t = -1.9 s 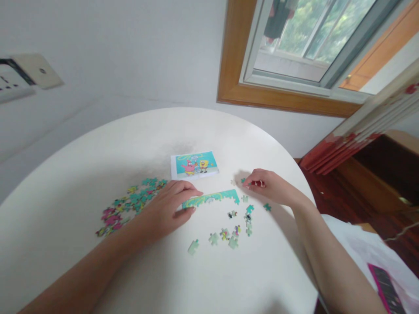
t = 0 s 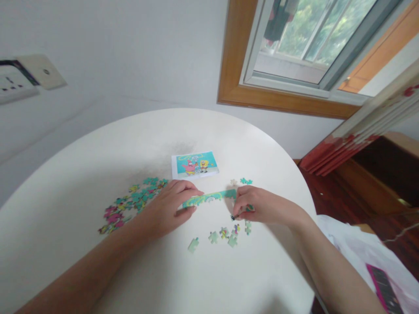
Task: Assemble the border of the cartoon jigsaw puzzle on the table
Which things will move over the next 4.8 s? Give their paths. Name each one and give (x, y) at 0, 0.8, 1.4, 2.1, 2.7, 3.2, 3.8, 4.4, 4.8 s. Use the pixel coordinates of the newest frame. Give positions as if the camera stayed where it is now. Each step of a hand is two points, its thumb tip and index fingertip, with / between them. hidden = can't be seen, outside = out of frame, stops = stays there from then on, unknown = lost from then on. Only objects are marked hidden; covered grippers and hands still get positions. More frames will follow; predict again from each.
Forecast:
teal puzzle edge piece: hidden hidden hidden hidden hidden (243, 179) (244, 178) (242, 184) (237, 196)
left hand: (193, 204)/(201, 196) (180, 205)/(182, 201) (180, 202)/(183, 200) (179, 198)/(182, 195) stops
right hand: (239, 214)/(234, 219) (240, 202)/(232, 192) (238, 200)/(231, 191) (232, 198)/(227, 188) (239, 183)/(232, 180) (241, 173)/(238, 177) (243, 176)/(242, 179) (246, 185)/(246, 192) (242, 196)/(244, 203)

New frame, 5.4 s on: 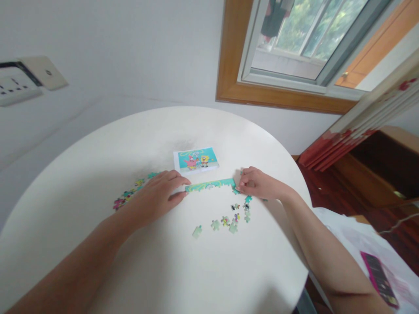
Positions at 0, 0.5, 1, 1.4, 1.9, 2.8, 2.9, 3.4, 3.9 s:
right hand: (237, 189)/(246, 196) (243, 189)/(240, 189) (241, 191)/(239, 191) (239, 193)/(238, 190) (240, 189)/(239, 190) (242, 187)/(239, 189) (243, 185)/(241, 188) (247, 185)/(244, 187) (273, 198)/(264, 197)

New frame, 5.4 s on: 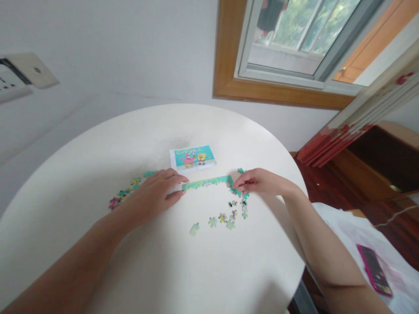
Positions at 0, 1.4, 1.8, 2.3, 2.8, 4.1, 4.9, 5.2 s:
teal puzzle piece: (238, 191) (240, 188) (239, 186) (238, 186) (241, 187) (235, 194) (252, 180) (251, 180)
right hand: (240, 190)/(233, 192) (241, 188)/(238, 188) (241, 187)/(235, 185) (240, 188)/(239, 182) (242, 191)/(244, 187) (235, 198)/(236, 192) (254, 182)/(254, 179) (253, 179)/(252, 174)

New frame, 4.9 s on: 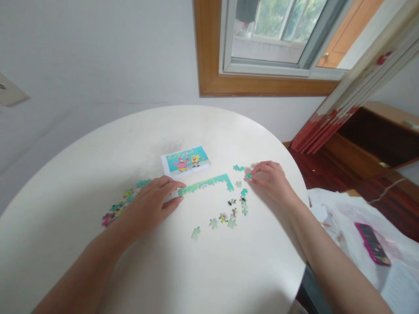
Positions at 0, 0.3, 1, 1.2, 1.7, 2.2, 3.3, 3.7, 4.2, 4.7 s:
right hand: (250, 177)/(251, 175) (249, 175)/(248, 170) (236, 169)/(236, 166) (237, 168)/(237, 165) (246, 168)/(246, 164) (246, 166)/(247, 166) (240, 170)/(241, 168) stops

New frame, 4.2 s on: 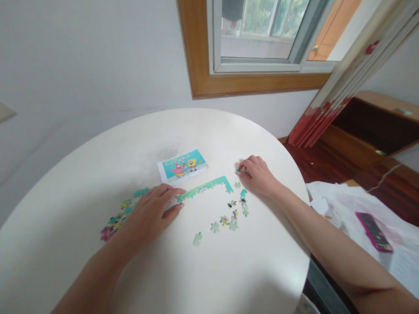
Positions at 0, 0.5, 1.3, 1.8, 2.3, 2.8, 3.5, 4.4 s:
teal puzzle edge piece: (239, 171) (236, 171) (230, 192) (232, 192) (232, 193) (234, 195) stops
right hand: (239, 173)/(239, 171) (240, 171)/(238, 170) (232, 191)/(234, 195) (234, 190)/(232, 190) (234, 197)/(231, 192) (238, 193)/(234, 195) (238, 194)/(231, 195) (247, 198)/(241, 202)

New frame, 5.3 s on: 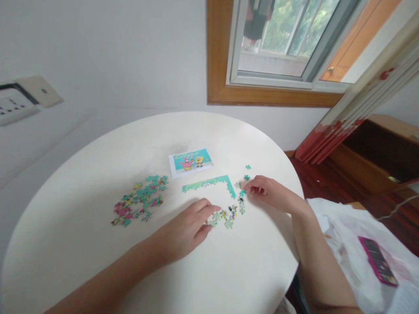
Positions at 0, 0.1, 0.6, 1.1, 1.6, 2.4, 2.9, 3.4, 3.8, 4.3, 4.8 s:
bright turquoise puzzle piece: (242, 194) (242, 194) (243, 195) (245, 197) (243, 198) (249, 187) stops
bunch of pale green and multicolored puzzle pieces: (227, 215) (228, 215) (231, 220) (228, 223) (224, 228) (221, 224) stops
left hand: (207, 223)/(222, 214) (210, 222)/(224, 215) (231, 234)/(243, 212) (233, 240)/(244, 218) (219, 226)/(227, 217) (218, 248)/(235, 228) (217, 249)/(233, 226) stops
right hand: (255, 194)/(244, 193) (254, 194)/(243, 192) (252, 195)/(243, 193) (251, 198)/(248, 197) (250, 200)/(246, 198) (254, 188)/(255, 186) (259, 179)/(252, 177) (248, 179)/(246, 177) (253, 179)/(246, 174) (260, 177)/(251, 173) (250, 179)/(247, 178)

